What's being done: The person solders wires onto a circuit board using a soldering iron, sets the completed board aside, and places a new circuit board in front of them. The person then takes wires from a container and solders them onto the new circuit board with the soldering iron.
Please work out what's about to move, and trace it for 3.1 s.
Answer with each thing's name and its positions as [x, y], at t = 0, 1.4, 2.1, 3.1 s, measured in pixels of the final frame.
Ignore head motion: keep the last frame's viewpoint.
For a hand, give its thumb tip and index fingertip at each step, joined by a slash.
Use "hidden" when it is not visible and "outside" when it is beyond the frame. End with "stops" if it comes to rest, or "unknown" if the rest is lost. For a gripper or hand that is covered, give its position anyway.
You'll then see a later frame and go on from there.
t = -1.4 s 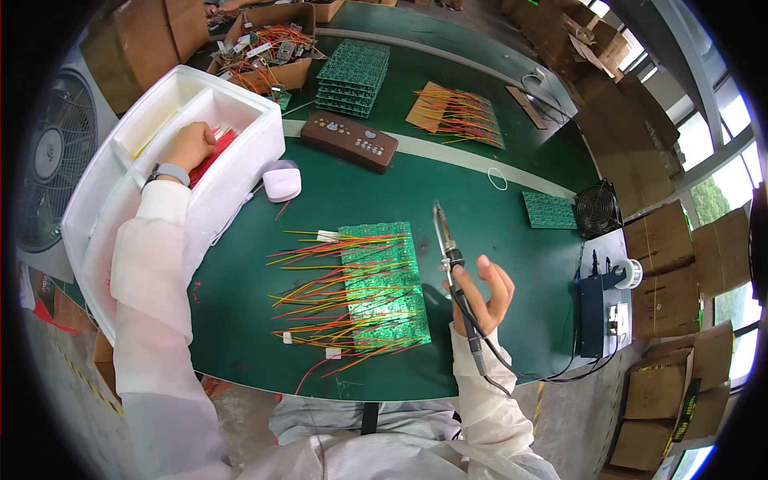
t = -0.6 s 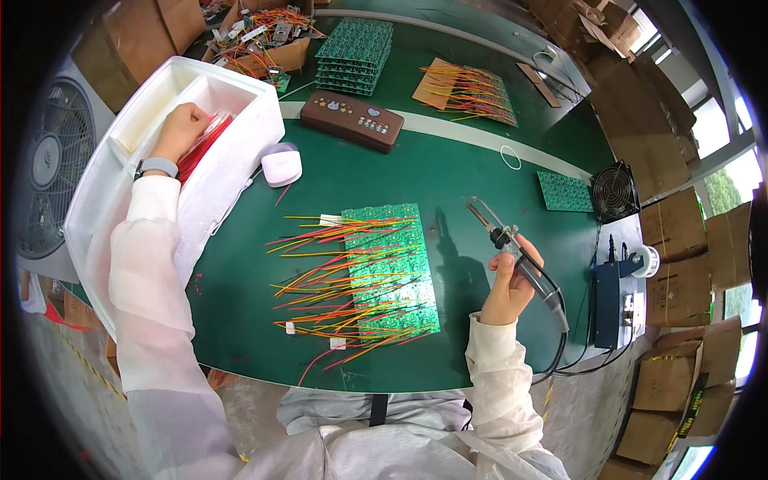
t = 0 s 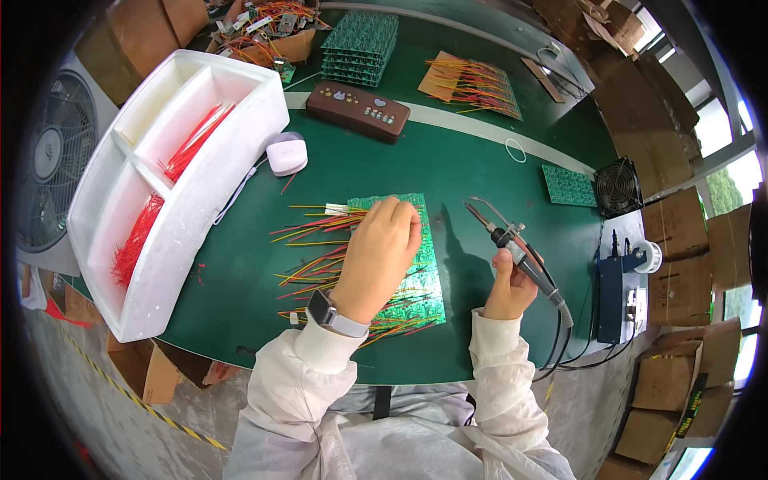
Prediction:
soldering iron with solder feed tube: [518, 252] [508, 267] [500, 274] [513, 271]
thin red wire: [414, 216] [419, 232] stops
right hand: [501, 251]/[514, 242] [501, 262]/[503, 257] [484, 274]/[496, 268] [499, 268]/[510, 262]

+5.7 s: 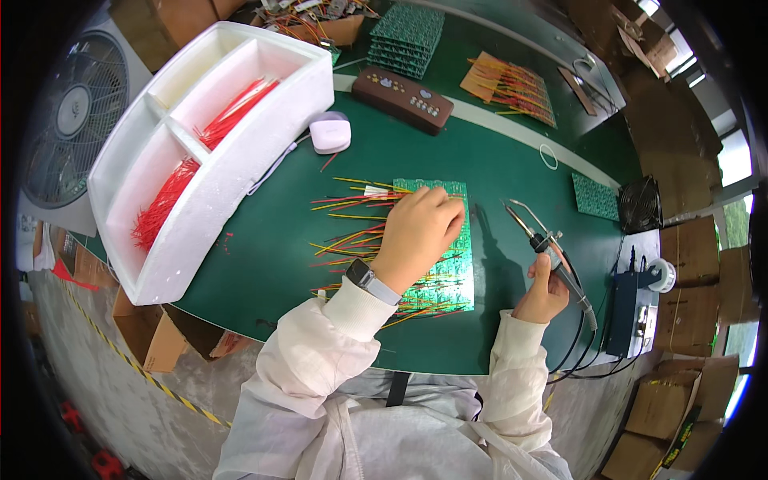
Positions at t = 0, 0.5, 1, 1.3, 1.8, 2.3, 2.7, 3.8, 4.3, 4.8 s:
soldering iron with solder feed tube: [551, 254] [547, 252] [543, 250] [547, 252] [526, 262] [539, 279] [536, 296] [529, 295] [529, 296] [524, 303]
thin red wire: hidden hidden hidden hidden [247, 46] [362, 150] [452, 246] stops
left hand: [456, 218]/[453, 217] [448, 216]/[447, 213] [275, 57]/[273, 56] [277, 96]/[273, 93] [248, 45]/[246, 47] [453, 232]/[449, 229] [453, 248]/[449, 243] [446, 248]/[448, 244] stops
right hand: [544, 254]/[550, 244] [538, 251]/[547, 244] [535, 249]/[546, 243] [539, 250]/[549, 245] [517, 261]/[523, 252] [525, 276]/[541, 270] [531, 291]/[536, 290] [526, 291]/[531, 291] [526, 293]/[531, 291] [514, 301]/[528, 299]

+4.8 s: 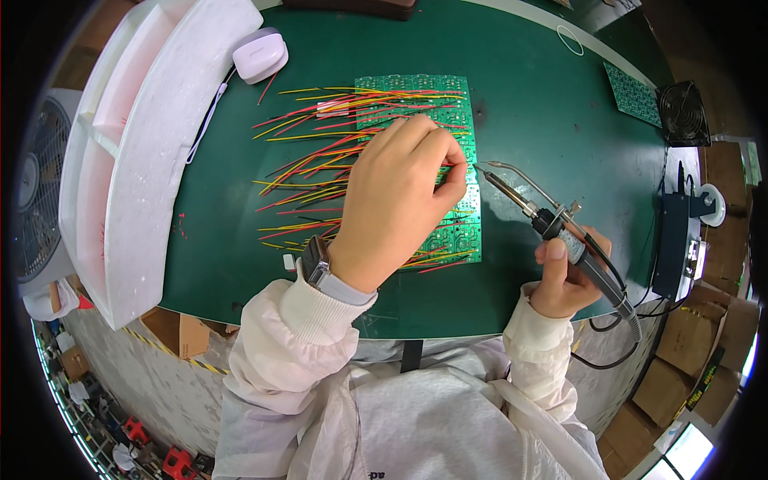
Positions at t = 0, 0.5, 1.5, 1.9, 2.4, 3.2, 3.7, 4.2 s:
soldering iron with solder feed tube: [564, 239] [561, 242] [566, 248] [579, 239] [586, 231] [585, 227] [580, 234] [576, 260]
thin red wire: hidden hidden hidden hidden hidden [176, 46] [456, 201] [464, 197]
left hand: [444, 166]/[446, 161] [449, 166]/[452, 163] [449, 167]/[452, 167] [453, 165]/[451, 164] [440, 130]/[435, 112] [180, 35]/[177, 38] [444, 201]/[448, 191] [454, 198]/[458, 193]
right hand: [551, 237]/[569, 231] [546, 241]/[567, 234] [546, 251]/[573, 241] [568, 242]/[587, 235] [575, 229]/[590, 224] [575, 224]/[589, 218] [571, 233]/[584, 224] [572, 257]/[579, 249]

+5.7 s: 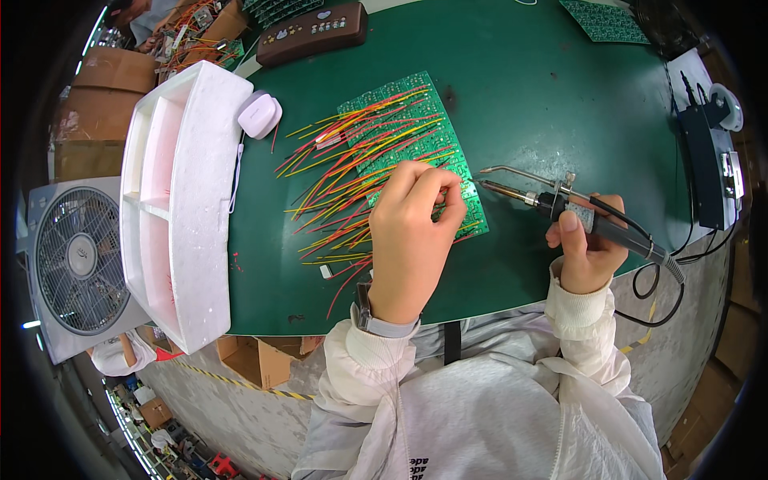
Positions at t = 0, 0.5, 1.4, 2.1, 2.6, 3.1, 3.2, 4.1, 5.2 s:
soldering iron with solder feed tube: [572, 214] [566, 222] [576, 219] [591, 180] [585, 176] [576, 184] [581, 188] [595, 210] [581, 222]
thin red wire: hidden hidden hidden hidden [188, 125] [151, 118] [176, 103] [459, 206] [458, 208]
right hand: [564, 213]/[575, 205] [546, 228]/[571, 218] [555, 225]/[582, 214] [579, 193]/[592, 170] [570, 186]/[588, 164] [562, 194]/[583, 176] [569, 196]/[590, 178] [590, 215]/[603, 203] [580, 224]/[586, 214]

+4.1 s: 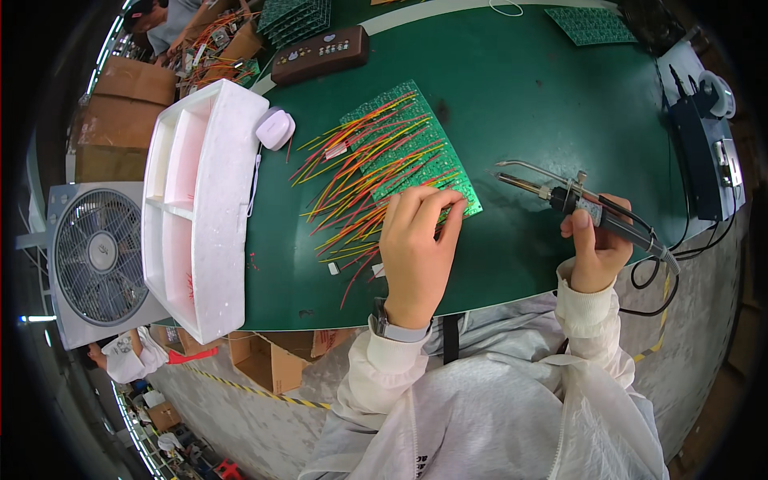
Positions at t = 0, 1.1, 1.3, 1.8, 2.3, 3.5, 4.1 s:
soldering iron with solder feed tube: [581, 206] [567, 218] [568, 219] [563, 230] [562, 228] [633, 74] [641, 67]
right hand: [575, 211]/[589, 200] [565, 219]/[573, 211] [564, 220]/[574, 212] [554, 241]/[572, 222] [554, 239]/[570, 219] [631, 72]/[629, 73] [626, 53]/[639, 57]

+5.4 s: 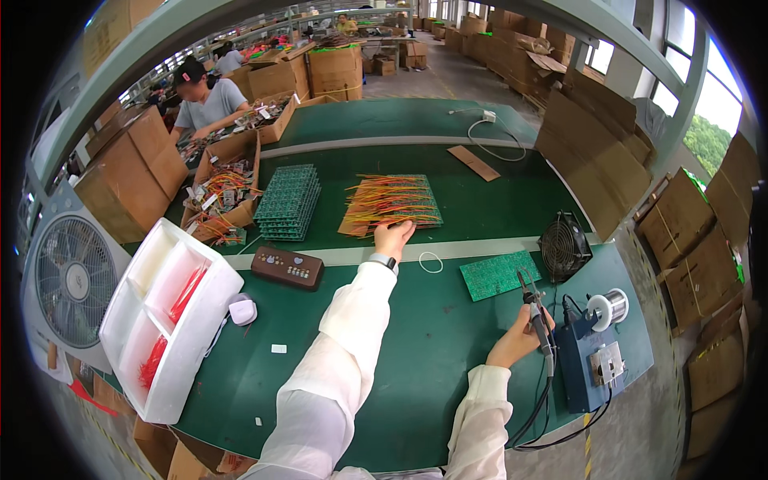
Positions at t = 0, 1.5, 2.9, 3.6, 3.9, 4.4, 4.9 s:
soldering iron with solder feed tube: [536, 313] [539, 308] [445, 326] [432, 458] [401, 479] [397, 452] [434, 432]
bare green circuit board: [287, 191] [337, 299] [330, 433] stops
left hand: [408, 219]/[403, 211] [340, 356]/[309, 295] unknown
right hand: [528, 307]/[539, 308] [531, 300]/[542, 301] [432, 323]/[443, 320] [417, 471]/[443, 443] outside/[413, 463] [368, 453]/[397, 436] [417, 441]/[442, 418]

